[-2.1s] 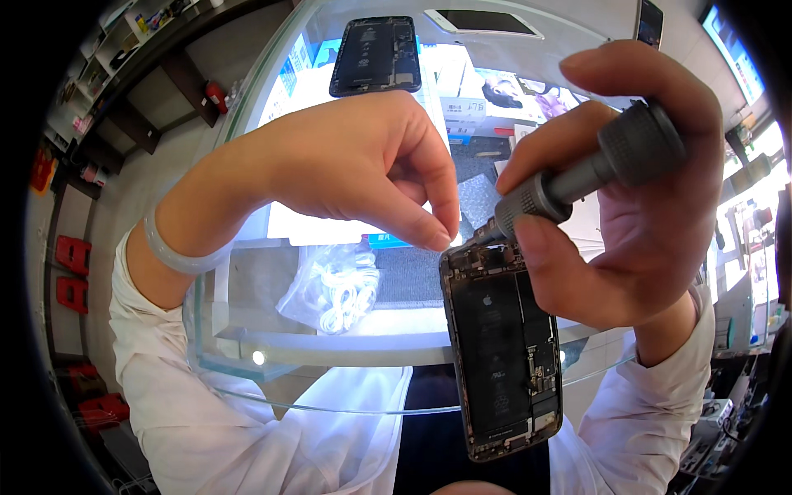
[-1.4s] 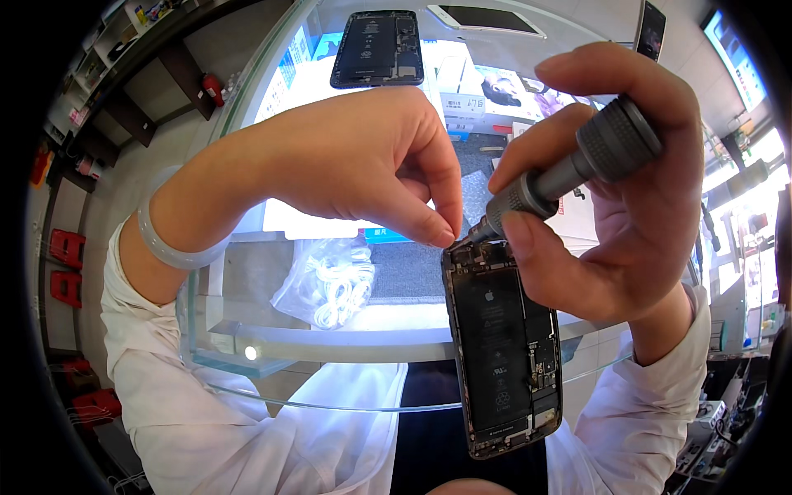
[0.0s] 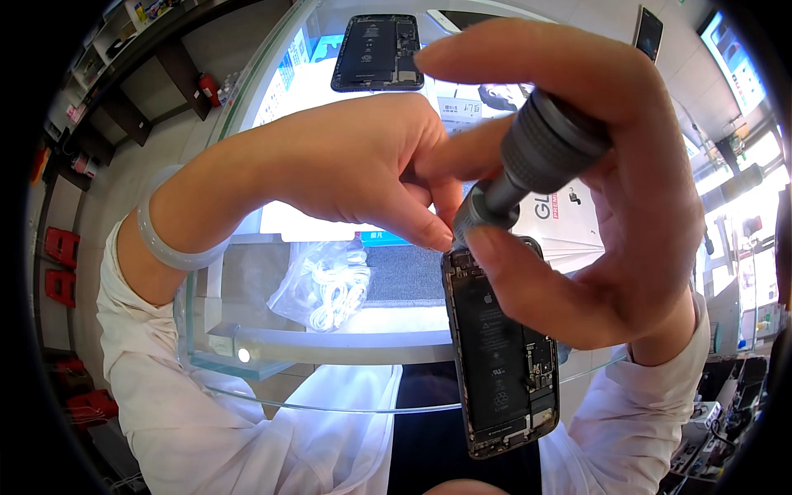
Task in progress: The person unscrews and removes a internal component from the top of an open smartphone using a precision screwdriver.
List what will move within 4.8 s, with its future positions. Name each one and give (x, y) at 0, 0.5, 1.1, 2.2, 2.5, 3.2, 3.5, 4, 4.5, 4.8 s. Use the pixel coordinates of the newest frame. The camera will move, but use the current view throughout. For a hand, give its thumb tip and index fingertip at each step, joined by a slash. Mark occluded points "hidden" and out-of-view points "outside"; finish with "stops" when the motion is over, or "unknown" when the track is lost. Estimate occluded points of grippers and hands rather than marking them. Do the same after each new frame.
gray precision screwdriver: (505, 192) (506, 187) (498, 194) (529, 220) (536, 224) (545, 221) (594, 177) (636, 112) (630, 131) (627, 134)
open smartphone with exposed battery: (501, 346) (500, 353) (504, 351) (528, 360) (530, 363) (529, 359) (517, 355) (520, 348) (520, 341) (531, 343)
left hand: (434, 236)/(440, 227) (426, 240)/(426, 232) (425, 240)/(420, 238) (448, 288)/(411, 238) (461, 284)/(417, 241) (457, 296)/(416, 237) (402, 302)/(447, 250) (479, 193)/(472, 180) (438, 344)/(464, 260) (458, 381)/(502, 268)
right hand: (469, 232)/(510, 49) (450, 224)/(482, 49) (448, 224)/(483, 57) (478, 235)/(523, 95) (486, 225)/(535, 87) (487, 229)/(534, 106) (530, 206)/(578, 89) (654, 80)/(665, 43) (636, 114)/(657, 36) (611, 126)/(653, 49)

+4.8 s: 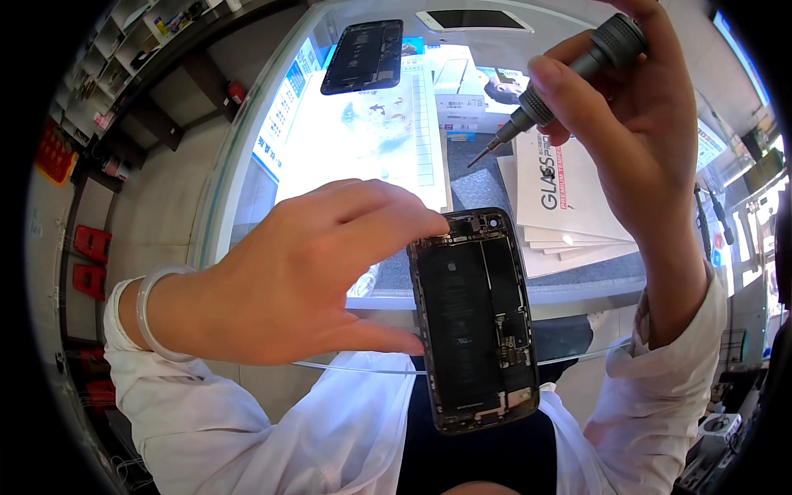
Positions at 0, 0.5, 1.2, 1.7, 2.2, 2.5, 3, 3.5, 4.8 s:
gray precision screwdriver: (559, 88) (583, 34) (548, 39) (491, 72) (495, 59) (522, 52) (523, 65) (521, 68) (553, 40)
open smartphone with exposed battery: (475, 319) (482, 294) stops
left hand: (401, 351)/(436, 238) (458, 355)/(513, 316) (477, 381)/(514, 348) (361, 3)/(373, 23) (412, 89)/(424, 64) (421, 115)/(428, 92) (425, 120)/(426, 105) (424, 119)/(424, 107) (409, 69)/(427, 56)
right hand: (533, 82)/outside (562, 14)/outside (547, 42)/outside (477, 93)/(500, 40) (480, 75)/(503, 21) (519, 52)/(539, 9) (519, 68)/(541, 22) (513, 74)/(542, 23) (574, 56)/(594, 9)

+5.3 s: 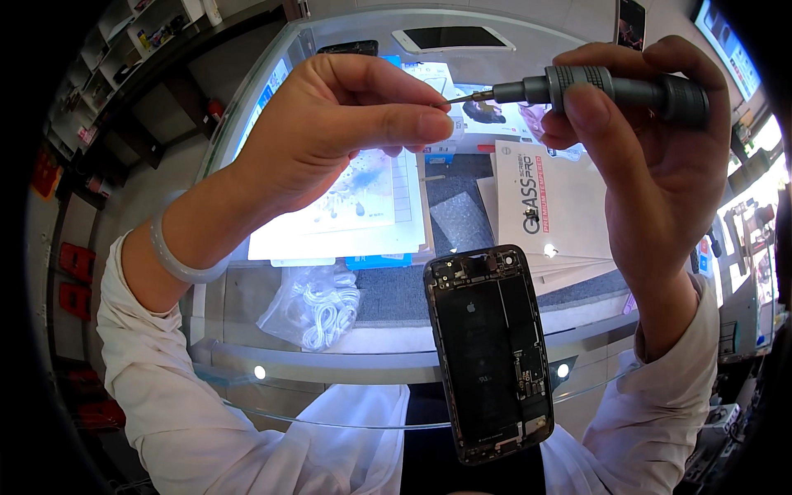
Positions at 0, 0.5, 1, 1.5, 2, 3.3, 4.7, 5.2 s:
gray precision screwdriver: (584, 90) (577, 97) (583, 100) (550, 200) (544, 197) (550, 201) (568, 217) (570, 205)
left hand: (424, 135)/(440, 108) (436, 144)/(439, 124) (442, 159)/(442, 127) (449, 242)/(448, 215) (430, 254)/(452, 236) (439, 276)/(446, 250) (435, 265)/(449, 241) (451, 256)/(456, 236)
right hand: (598, 112)/(634, 35) (581, 117)/(622, 36) (590, 119)/(630, 40) (512, 213)/(543, 79) (512, 214)/(547, 88) (515, 217)/(549, 91) (534, 233)/(571, 86) (532, 227)/(577, 82)

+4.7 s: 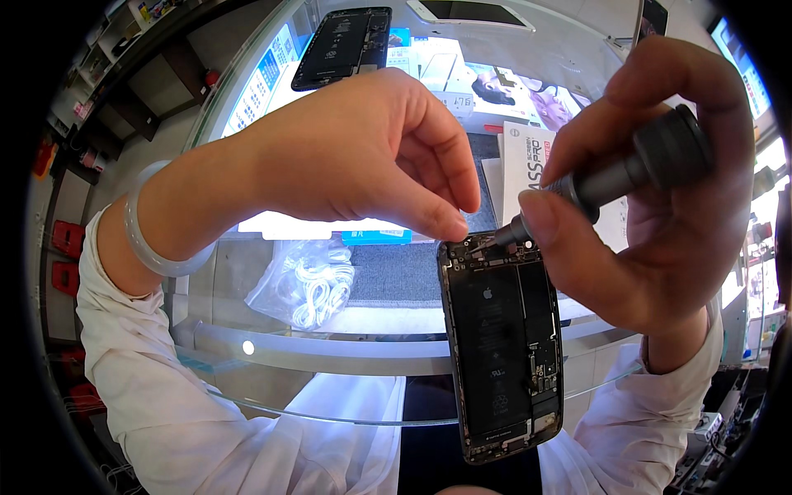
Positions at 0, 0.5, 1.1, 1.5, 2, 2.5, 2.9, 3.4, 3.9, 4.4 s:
gray precision screwdriver: (598, 188) (600, 176) (612, 165) (584, 183) (582, 185) (569, 176) (556, 188) (554, 195) (565, 183) (574, 178)
left hand: (440, 236)/(456, 211) (460, 226)/(465, 207) (441, 259)/(451, 226) (422, 247)/(421, 229) (425, 246)/(421, 231) (432, 239)/(426, 226) (436, 239)/(434, 225) (436, 241)/(434, 228) (430, 241)/(427, 233) (436, 238)/(432, 230)
right hand: (553, 207)/(613, 45) (552, 200)/(617, 45) (554, 174)/(595, 24) (551, 206)/(614, 78) (541, 210)/(600, 83) (527, 211)/(577, 81) (519, 209)/(566, 72) (512, 210)/(563, 81) (517, 217)/(577, 107) (534, 227)/(605, 110)

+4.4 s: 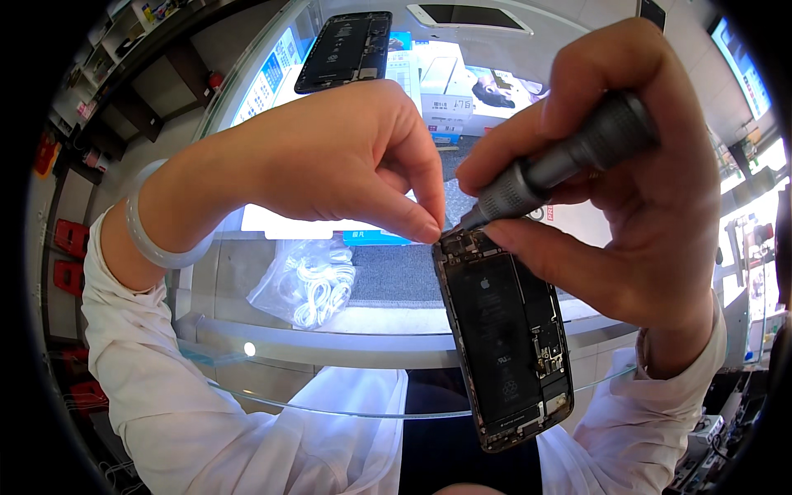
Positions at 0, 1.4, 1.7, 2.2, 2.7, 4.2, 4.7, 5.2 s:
gray precision screwdriver: (547, 170) (545, 180) (544, 187) (562, 170) (595, 98) (581, 40) (630, 96) (643, 129)
left hand: (425, 233)/(423, 226) (425, 231)/(426, 216) (429, 231)/(425, 218) (436, 230)/(433, 222) (440, 196)/(429, 187) (408, 82)/(399, 75) (461, 159)/(451, 141) (461, 210)/(462, 173)
right hand: (515, 219)/(569, 103) (493, 206)/(544, 97) (504, 205)/(560, 99) (530, 208)/(592, 112) (539, 86)/(594, 26) (550, 22)/(587, 8) (624, 93)/(667, 67) (616, 132)/(665, 98)

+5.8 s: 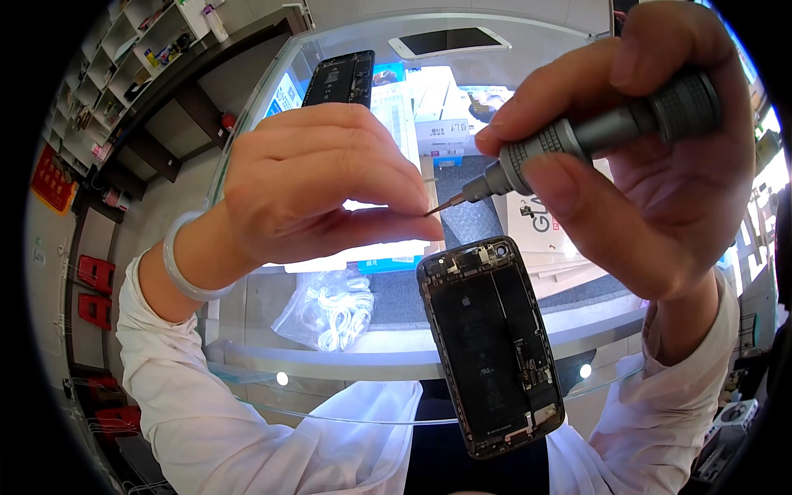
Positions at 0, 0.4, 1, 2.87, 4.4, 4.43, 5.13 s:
gray precision screwdriver: (577, 142) (578, 139) (579, 138) (580, 134) (558, 178) (544, 195) (496, 205)
left hand: (429, 232)/(421, 199) (425, 231)/(422, 200) (432, 233)/(420, 199) (413, 246)/(400, 206) (423, 210)/(424, 179) (424, 221)/(426, 189) (435, 252)/(439, 220)
right hand: (550, 164)/(594, 108) (547, 171)/(594, 113) (551, 172)/(599, 111) (545, 178)/(592, 104) (522, 211)/(567, 121) (517, 217)/(559, 128) (474, 229)/(482, 170)

